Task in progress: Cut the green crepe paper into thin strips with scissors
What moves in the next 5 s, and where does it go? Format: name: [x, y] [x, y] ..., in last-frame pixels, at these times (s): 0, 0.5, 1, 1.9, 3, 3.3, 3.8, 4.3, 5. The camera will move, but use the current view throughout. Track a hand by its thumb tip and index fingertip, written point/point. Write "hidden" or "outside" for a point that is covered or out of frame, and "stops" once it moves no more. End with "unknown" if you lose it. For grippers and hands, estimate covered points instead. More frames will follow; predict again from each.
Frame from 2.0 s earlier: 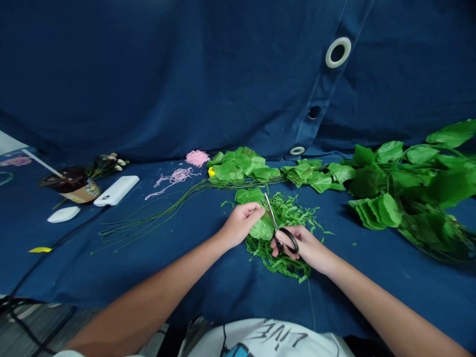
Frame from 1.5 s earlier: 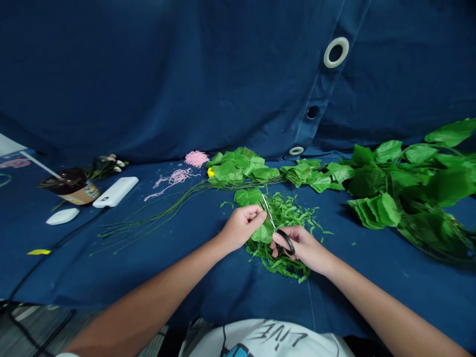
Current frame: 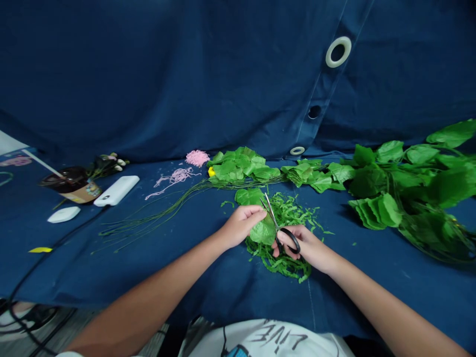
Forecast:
black-handled scissors: [277, 228] [276, 232] [278, 225] [276, 230] [276, 229] [276, 229] [276, 230] [278, 229] [283, 218]
right hand: [276, 236]/[275, 252] [274, 239]/[276, 252] [277, 231]/[275, 246] [274, 238]/[273, 249] [275, 238]/[275, 252] [275, 238]/[275, 252] [274, 238]/[276, 252] [278, 236]/[276, 253] [280, 225]/[278, 237]

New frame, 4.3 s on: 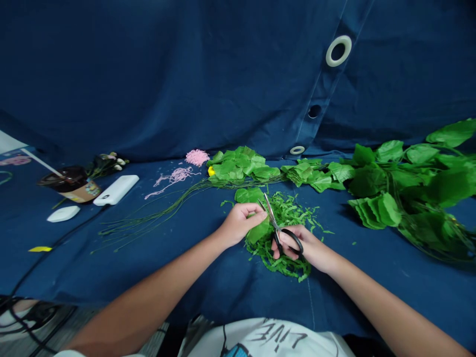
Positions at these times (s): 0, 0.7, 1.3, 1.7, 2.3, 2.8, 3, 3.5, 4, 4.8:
black-handled scissors: [277, 228] [283, 217] [285, 217] [288, 214] [287, 213] [289, 210] [295, 206] [291, 196] [290, 194] [264, 186]
green crepe paper leaf: [259, 229] [257, 225] [269, 225] [270, 225] [257, 212] [242, 161] [240, 158] hidden hidden hidden
left hand: [268, 214]/[265, 223] [264, 211]/[262, 218] [272, 214]/[268, 219] [282, 238]/[278, 234] [267, 206]/[266, 209] [253, 167]/[247, 166] [245, 163]/[240, 157] [252, 204]/[247, 190] [250, 204]/[247, 196] [246, 162]/[239, 170]
right hand: [278, 235]/[275, 252] [280, 224]/[278, 236] [277, 230]/[282, 236] [280, 227]/[287, 234] [282, 223]/[280, 230] [282, 217]/[283, 227] [287, 212]/[286, 223] [291, 207]/[304, 210] [290, 202]/[303, 205] [267, 195]/[276, 191]

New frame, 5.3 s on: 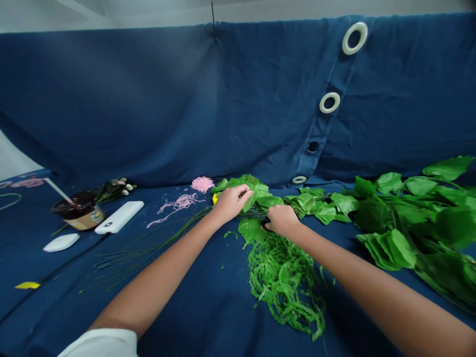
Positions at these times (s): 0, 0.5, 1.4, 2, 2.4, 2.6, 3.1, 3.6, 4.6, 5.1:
black-handled scissors: [266, 220] [290, 220] [291, 256] [298, 249] [290, 254] [286, 256] [287, 256] [280, 264] [278, 265] [277, 264]
green crepe paper leaf: [248, 198] [259, 220] [277, 253] [265, 241] [254, 239] [259, 239] [268, 260] [260, 246] stops
left hand: [252, 191]/[247, 198] [260, 202]/[258, 208] [277, 258]/[272, 251] [276, 258]/[277, 251] [268, 242]/[267, 248] [264, 239]/[262, 250] [284, 276]/[284, 264] [272, 253]/[270, 250] [270, 249]/[264, 254] [270, 248]/[264, 253]
right hand: [264, 226]/[272, 220] [286, 224]/[282, 238] [281, 272]/[284, 272] [290, 261]/[283, 258] [283, 265]/[284, 270] [280, 266]/[283, 277] [281, 267]/[291, 279] [275, 278]/[279, 287] [270, 278]/[277, 291] [272, 277]/[279, 293]

